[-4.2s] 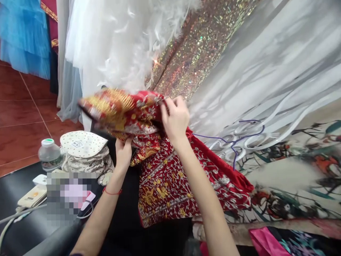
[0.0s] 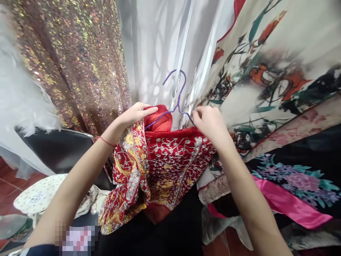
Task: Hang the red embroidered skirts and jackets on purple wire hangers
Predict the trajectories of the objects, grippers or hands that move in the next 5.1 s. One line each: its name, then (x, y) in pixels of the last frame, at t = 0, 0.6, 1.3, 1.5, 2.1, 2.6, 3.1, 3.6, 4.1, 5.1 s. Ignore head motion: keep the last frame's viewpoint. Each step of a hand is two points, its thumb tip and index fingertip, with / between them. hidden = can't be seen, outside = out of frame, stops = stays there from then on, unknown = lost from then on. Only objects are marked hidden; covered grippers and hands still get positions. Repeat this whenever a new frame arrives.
red jacket with gold embroidery: (129, 162) (133, 164) (135, 144) (131, 136) (115, 153) (112, 159) (119, 141) (117, 126) (106, 134) (133, 149)
left hand: (158, 110)/(154, 118) (175, 106)/(172, 119) (153, 156)/(148, 153) (137, 144)/(128, 147) (115, 138)/(111, 134) (118, 115)/(115, 112) (129, 109)/(125, 111) (131, 113)/(127, 115) (118, 121)/(115, 118) (144, 118)/(138, 119)
right hand: (192, 113)/(189, 123) (177, 135)/(185, 139) (198, 136)/(193, 140) (198, 136)/(193, 141) (194, 134)/(191, 143) (201, 138)/(201, 143) (209, 136)/(214, 143) (205, 138)/(204, 143) (203, 142)/(201, 147) (201, 145)/(201, 152)

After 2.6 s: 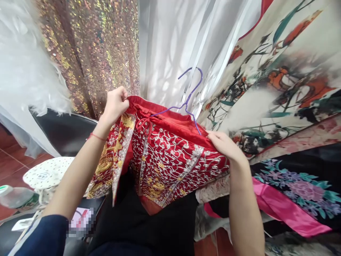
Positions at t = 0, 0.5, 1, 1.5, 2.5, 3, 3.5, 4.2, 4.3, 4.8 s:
red jacket with gold embroidery: (118, 146) (126, 130) (125, 115) (114, 121) (139, 139) (135, 140) (197, 136) (164, 146) (170, 150) (169, 150)
left hand: (127, 104)/(125, 101) (137, 100)/(133, 101) (139, 104)/(135, 106) (127, 111)/(124, 108) (152, 110)/(146, 111) (157, 113)/(153, 108) (160, 112)/(161, 108) (166, 110)/(156, 120) stops
right hand: (208, 136)/(207, 142) (216, 135)/(220, 143) (212, 137)/(209, 142) (208, 141)/(206, 145) (207, 143)/(206, 150) (203, 140)/(199, 139) (276, 148)/(259, 147) (192, 159)/(190, 160) (177, 157)/(176, 158) (164, 154)/(161, 158)

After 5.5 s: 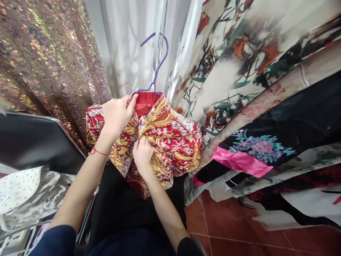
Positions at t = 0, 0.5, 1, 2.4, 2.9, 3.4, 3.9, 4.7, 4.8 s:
red jacket with gold embroidery: (149, 139) (148, 133) (148, 134) (155, 131) (154, 130) (152, 128) stops
left hand: (138, 96)/(132, 109) (128, 134)/(120, 132) (124, 152)/(122, 153) (145, 159)/(139, 159) (136, 166)/(136, 167) (143, 173)/(142, 174) (144, 174)/(143, 175) (143, 175)/(143, 178) (143, 175)/(143, 179)
right hand: (139, 140)/(138, 140) (162, 150)/(159, 150) (182, 135)/(197, 124) (165, 160)/(166, 159) (157, 167)/(155, 170) (147, 175)/(148, 175) (147, 177)/(149, 176) stops

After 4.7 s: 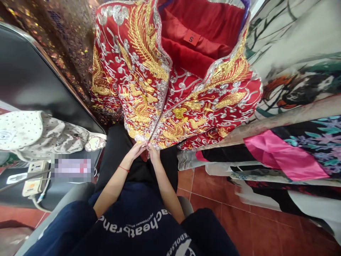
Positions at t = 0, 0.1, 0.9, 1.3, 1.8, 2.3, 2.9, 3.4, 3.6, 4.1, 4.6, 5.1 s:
red jacket with gold embroidery: (170, 89) (170, 89) (171, 89) (171, 89) (171, 89) (173, 89) (169, 90) (168, 93) stops
left hand: (147, 141)/(147, 144) (147, 141)/(147, 145) (148, 143)/(148, 139) (149, 143)/(148, 140) (149, 143)/(148, 141) (151, 143)/(149, 140) (149, 146)/(148, 141) (149, 146)/(147, 142) (150, 145)/(147, 140) (151, 144)/(147, 147) (150, 126)/(151, 129) (154, 129)/(151, 135)
right hand: (148, 144)/(151, 143) (148, 144)/(150, 143) (148, 144)/(151, 140) (150, 144)/(152, 141) (150, 143)/(152, 142) (152, 142)/(152, 143) (148, 146)/(149, 148) (148, 144)/(149, 148) (152, 138)/(151, 143) (159, 126)/(155, 128) (152, 119)/(149, 123) (165, 77)/(158, 83)

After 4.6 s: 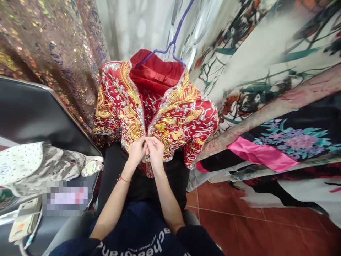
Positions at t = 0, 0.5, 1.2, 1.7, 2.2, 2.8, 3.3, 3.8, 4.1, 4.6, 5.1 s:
red jacket with gold embroidery: (155, 114) (155, 115) (154, 117) (155, 118) (157, 120) (162, 112) (158, 112) (155, 107) (155, 106) (155, 108) (154, 111)
left hand: (147, 143)/(147, 146) (150, 145)/(148, 151) (144, 145)/(141, 152) (115, 98)/(105, 90) unknown
right hand: (146, 136)/(145, 140) (151, 106)/(147, 110) (156, 106)/(152, 104) (190, 114)/(186, 110) (205, 115)/(215, 106) (220, 106)/(224, 104) (178, 88)/(187, 93) (186, 83)/(185, 95) (186, 84)/(185, 95) (186, 85)/(185, 95) (181, 93)/(187, 84)

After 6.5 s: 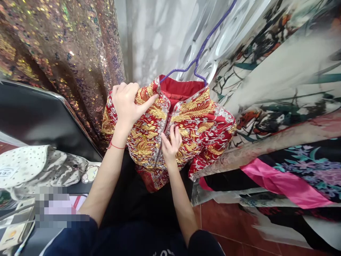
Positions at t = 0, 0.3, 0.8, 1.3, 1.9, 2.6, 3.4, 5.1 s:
red jacket with gold embroidery: (168, 128) (167, 126) (166, 127) (166, 126) (170, 127) (172, 128) (167, 132) (179, 136)
left hand: (156, 98)/(142, 96) (156, 99)/(142, 96) (157, 98)/(142, 95) (156, 98)/(143, 95) (156, 102)/(145, 98) (155, 94)/(145, 96) (153, 102)/(144, 99) (106, 58)/(106, 69)
right hand: (163, 138)/(159, 135) (162, 150)/(156, 147) (159, 160)/(155, 157) (155, 169)/(153, 168) (158, 174)/(155, 173) (158, 172)/(156, 172) (196, 92)/(198, 100) (186, 98)/(190, 102)

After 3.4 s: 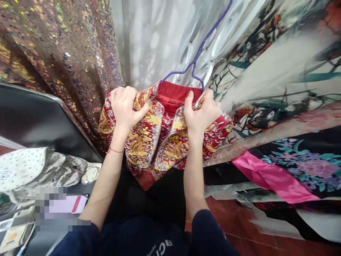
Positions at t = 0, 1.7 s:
red jacket with gold embroidery: (165, 132) (177, 135)
left hand: (150, 102)/(142, 99) (103, 59)/(102, 70)
right hand: (192, 92)/(195, 99) (183, 98)/(187, 101)

